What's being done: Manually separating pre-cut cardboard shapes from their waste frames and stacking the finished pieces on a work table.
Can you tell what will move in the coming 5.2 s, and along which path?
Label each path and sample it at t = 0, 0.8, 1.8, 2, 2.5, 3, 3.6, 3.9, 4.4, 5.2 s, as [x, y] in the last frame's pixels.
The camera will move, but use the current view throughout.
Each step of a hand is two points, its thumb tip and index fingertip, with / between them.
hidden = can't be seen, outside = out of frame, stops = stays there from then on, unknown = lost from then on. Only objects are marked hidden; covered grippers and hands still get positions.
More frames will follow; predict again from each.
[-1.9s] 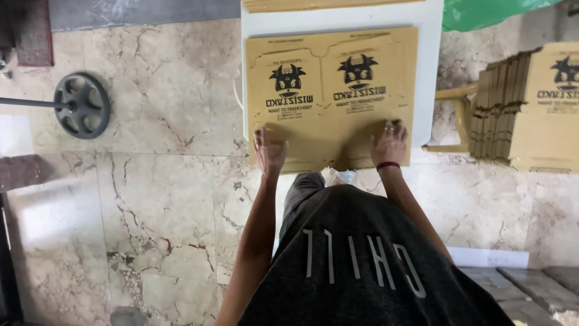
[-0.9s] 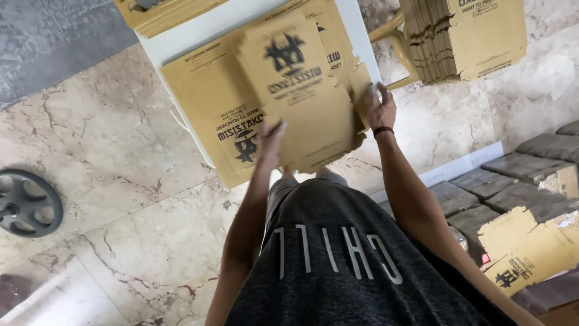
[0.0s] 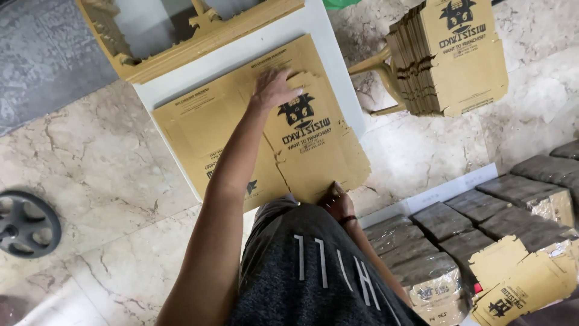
printed cardboard box blank: [315, 140] [330, 119] [478, 46] [473, 46] [464, 54] stops
die-cut cardboard sheet with two logos: [249, 136] [249, 136] [249, 136] [249, 136] [249, 136] [254, 139] [259, 128] [255, 124] stops
left hand: [304, 88]/[293, 70] [275, 114]/[261, 109] [476, 3]/outside outside [438, 5]/outside [202, 203]/[192, 201] [200, 202]/[194, 196] [222, 201]/[184, 202] [228, 200]/[189, 199] [232, 195]/[195, 196]
right hand: [334, 184]/[324, 188] [373, 154]/[373, 150] [496, 87]/[497, 103] [489, 84]/[487, 91] [502, 100]/[494, 104] [344, 160]/[351, 154] [339, 149]/[348, 149] [343, 147]/[349, 149] [338, 147]/[347, 147] [337, 156]/[346, 152]

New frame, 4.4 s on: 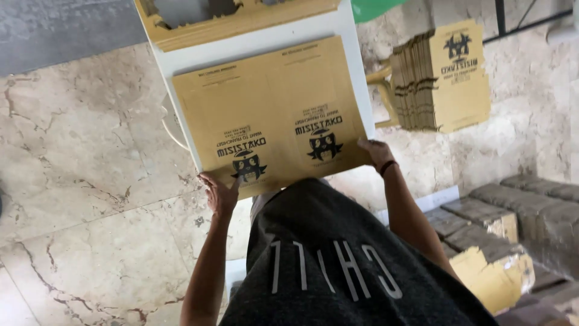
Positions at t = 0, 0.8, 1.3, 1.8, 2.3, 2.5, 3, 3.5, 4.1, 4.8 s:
left hand: [243, 179]/[201, 173] [245, 176]/[206, 173] [242, 174]/[201, 172] [241, 180]/[199, 175] [241, 180]/[201, 175] [241, 179]/[200, 175] [243, 179]/[201, 175] [242, 178]/[200, 174] [270, 165]/[240, 145] [334, 166]/[346, 128]
right hand: [355, 140]/[361, 142] [354, 148]/[359, 146] [359, 150]/[365, 142] [357, 145]/[362, 141] [358, 145]/[364, 141] [358, 146]/[364, 143] [360, 141]/[365, 136] [354, 151]/[364, 146] [356, 166]/[358, 166] [344, 168]/[345, 173]

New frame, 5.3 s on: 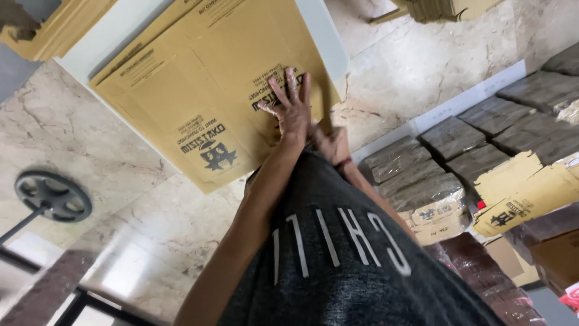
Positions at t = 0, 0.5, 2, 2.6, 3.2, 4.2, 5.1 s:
die-cut cardboard sheet with two logos: [220, 86] [211, 88] [204, 92] [205, 90] [196, 81] [203, 97] [196, 88]
left hand: [299, 113]/[306, 76] [302, 85]/[281, 47] [278, 64]/[255, 13] [278, 60]/[276, 24] [268, 51]/[275, 21] outside [228, 6]/outside
right hand: [309, 124]/[315, 131] [304, 81]/[311, 95] [297, 44]/[298, 68] [276, 16]/[294, 31] [259, 4]/[278, 9] outside/[255, 8] outside

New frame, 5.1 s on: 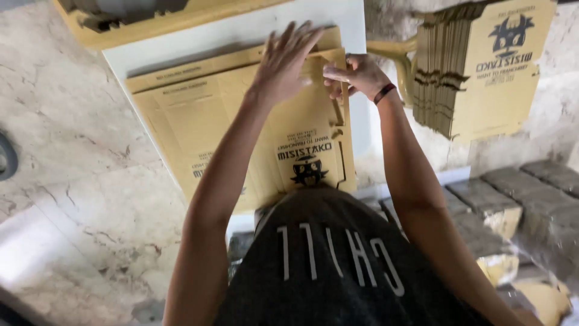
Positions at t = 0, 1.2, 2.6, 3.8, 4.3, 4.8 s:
die-cut cardboard sheet with two logos: [251, 131] [256, 142] [252, 148] [229, 149] [249, 136] [235, 143]
left hand: [305, 75]/[320, 25] [273, 122]/[296, 85] [239, 199]/[251, 168] [174, 199]/[189, 201] [178, 179]/[195, 181] [174, 172]/[192, 179]
right hand: [324, 71]/[334, 73] [315, 49]/[335, 38] [242, 205]/[247, 207] [207, 236]/[222, 235] [199, 187]/[217, 191] [166, 176]/[193, 185]

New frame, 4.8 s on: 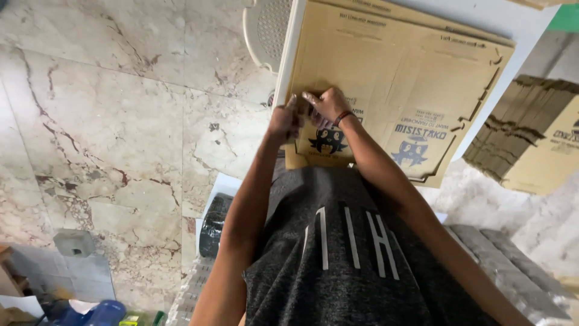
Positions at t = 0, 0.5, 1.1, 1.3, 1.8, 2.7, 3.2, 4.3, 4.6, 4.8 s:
die-cut cardboard sheet with two logos: [394, 95] [384, 90] [387, 92] [381, 83] [387, 91] [381, 93] [391, 107] [396, 99] [394, 95] [393, 92]
left hand: [292, 97]/[303, 113] [300, 91]/[304, 106] [311, 95]/[313, 101] [290, 79]/[302, 96] [315, 80]/[320, 91] [304, 146]/[301, 144] [312, 147]/[320, 151] [363, 95]/[372, 49] [357, 106]/[380, 57] [367, 103]/[375, 57]
right hand: [298, 96]/[322, 118] [292, 85]/[314, 103] [314, 96]/[324, 107] [295, 90]/[308, 106] [298, 61]/[307, 72] [394, 137]/[386, 153] [392, 134]/[383, 150] [384, 123]/[371, 140] [385, 121]/[371, 134] [383, 120]/[375, 125]

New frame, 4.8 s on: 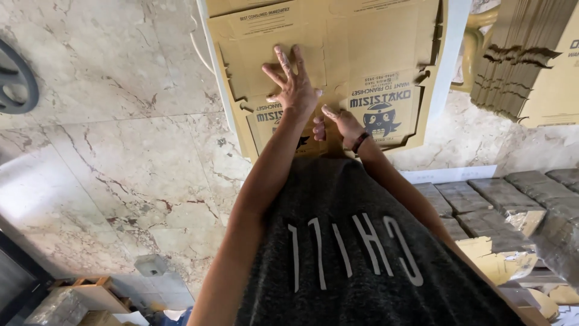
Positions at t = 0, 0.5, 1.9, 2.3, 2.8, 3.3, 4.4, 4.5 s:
left hand: [310, 92]/[295, 46] [296, 89]/[297, 42] [346, 87]/[346, 99] [336, 90]/[348, 100] [347, 87]/[353, 111] [328, 82]/[343, 97] [343, 99]/[330, 107] [343, 106]/[334, 118]
right hand: [321, 107]/[317, 114] [326, 100]/[321, 117] [340, 98]/[366, 110] [345, 93]/[367, 108] [337, 84]/[357, 83] [332, 82]/[350, 89] [412, 116]/[451, 95] [408, 122]/[440, 106]

